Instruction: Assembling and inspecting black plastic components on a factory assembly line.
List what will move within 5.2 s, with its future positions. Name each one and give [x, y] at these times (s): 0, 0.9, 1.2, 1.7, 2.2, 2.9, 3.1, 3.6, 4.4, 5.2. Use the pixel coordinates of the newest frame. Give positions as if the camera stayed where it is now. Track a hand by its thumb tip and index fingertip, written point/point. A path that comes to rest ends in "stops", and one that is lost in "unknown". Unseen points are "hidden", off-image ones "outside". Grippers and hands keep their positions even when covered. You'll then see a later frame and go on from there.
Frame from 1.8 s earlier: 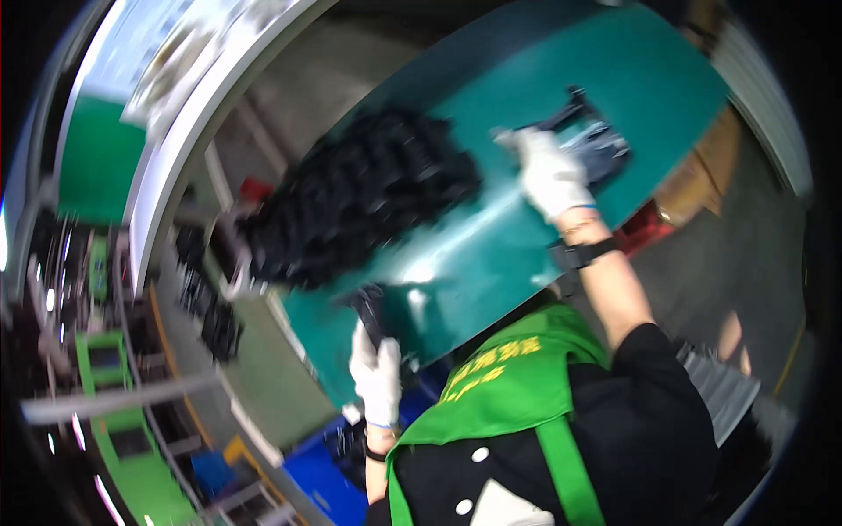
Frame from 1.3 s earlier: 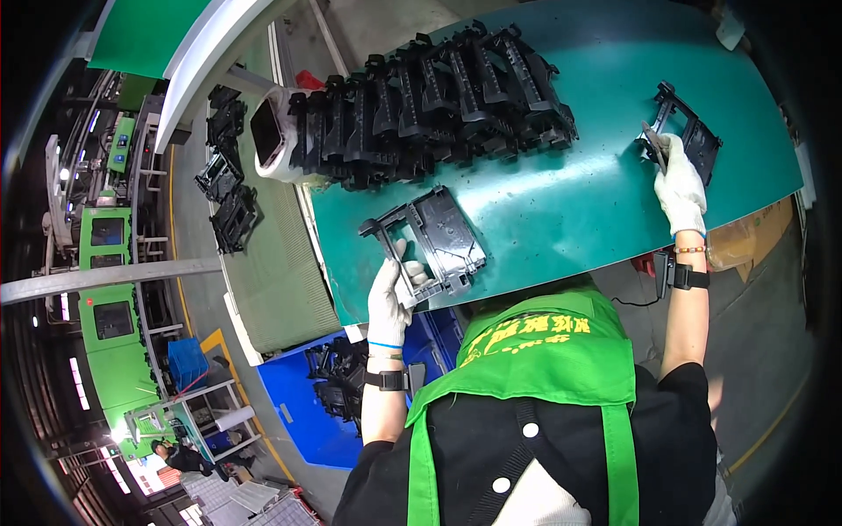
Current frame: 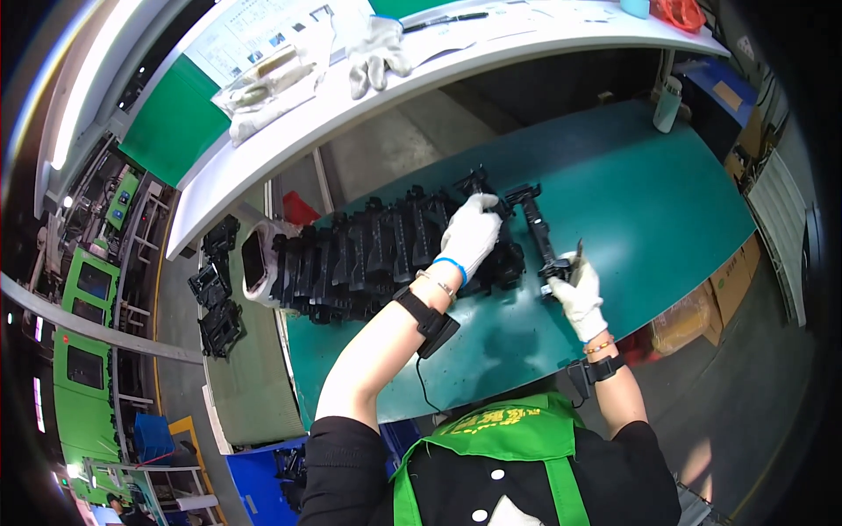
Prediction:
black plastic frame component: [541, 239] [504, 228] stops
black plastic frame component: [222, 329] [222, 329] [222, 329] [230, 338] [202, 353] [209, 390] [245, 403] [342, 395] [376, 373] [378, 374]
black plastic frame component: hidden [215, 334] [215, 334] [215, 334] [222, 335] [244, 375] [288, 394] [416, 385] [609, 263] [579, 281]
small metal trimming knife: [579, 256] [427, 343] [381, 364] [376, 360] [378, 360] [368, 358] [367, 361] [464, 346] [644, 250] [422, 363]
left hand: [497, 220]/[495, 203] [315, 365]/[306, 357] [259, 364]/[260, 363] [239, 329]/[244, 340] [221, 347]/[229, 347] [227, 407]/[233, 398] [257, 425]/[270, 417] [348, 424]/[348, 403] [361, 378]/[349, 368] [367, 374]/[361, 363]
right hand: [550, 279]/[558, 258] [502, 321]/[492, 297] [396, 372]/[379, 357] [386, 367]/[373, 354] [389, 367]/[375, 354] [379, 367]/[369, 355] [371, 376]/[361, 356] [455, 371]/[458, 325] [632, 262]/[637, 230] [435, 366]/[429, 351]

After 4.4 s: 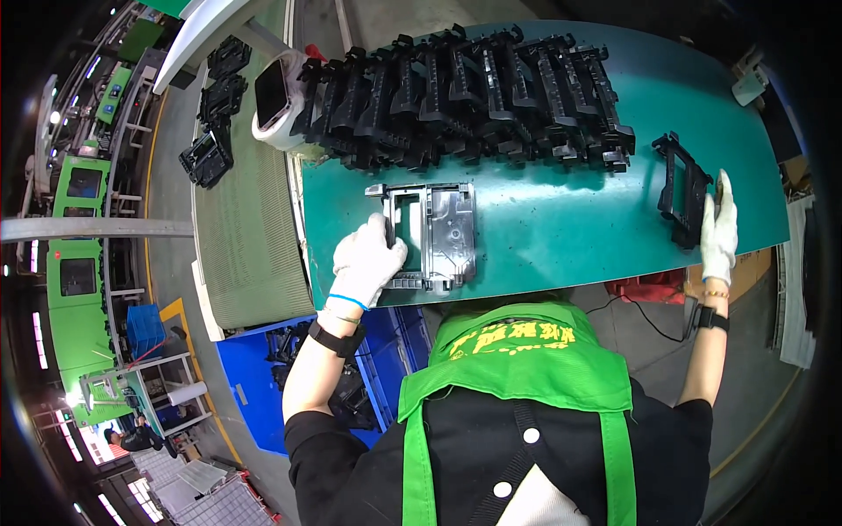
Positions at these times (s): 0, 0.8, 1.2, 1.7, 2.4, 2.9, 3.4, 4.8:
black plastic frame component: [428, 237] [424, 240] [422, 240] [421, 240] [384, 223] [400, 228] [424, 239] [662, 249]
small metal trimming knife: [718, 195] [478, 233] [480, 236] [487, 212] [427, 186] [453, 192] [505, 223] [651, 210]
left hand: [397, 243]/[381, 230] [402, 239]/[393, 225] [403, 233]/[404, 223] [396, 237]/[402, 222] [408, 240]/[398, 212] [428, 244]/[412, 211] [467, 253]/[442, 213] [590, 293]/[598, 217]
right hand: [705, 199]/[716, 173] [493, 239]/[491, 220] [499, 245]/[492, 230] [498, 230]/[499, 209] [440, 205]/[439, 181] [468, 209]/[466, 189] [486, 238]/[492, 234] [658, 234]/[658, 213]

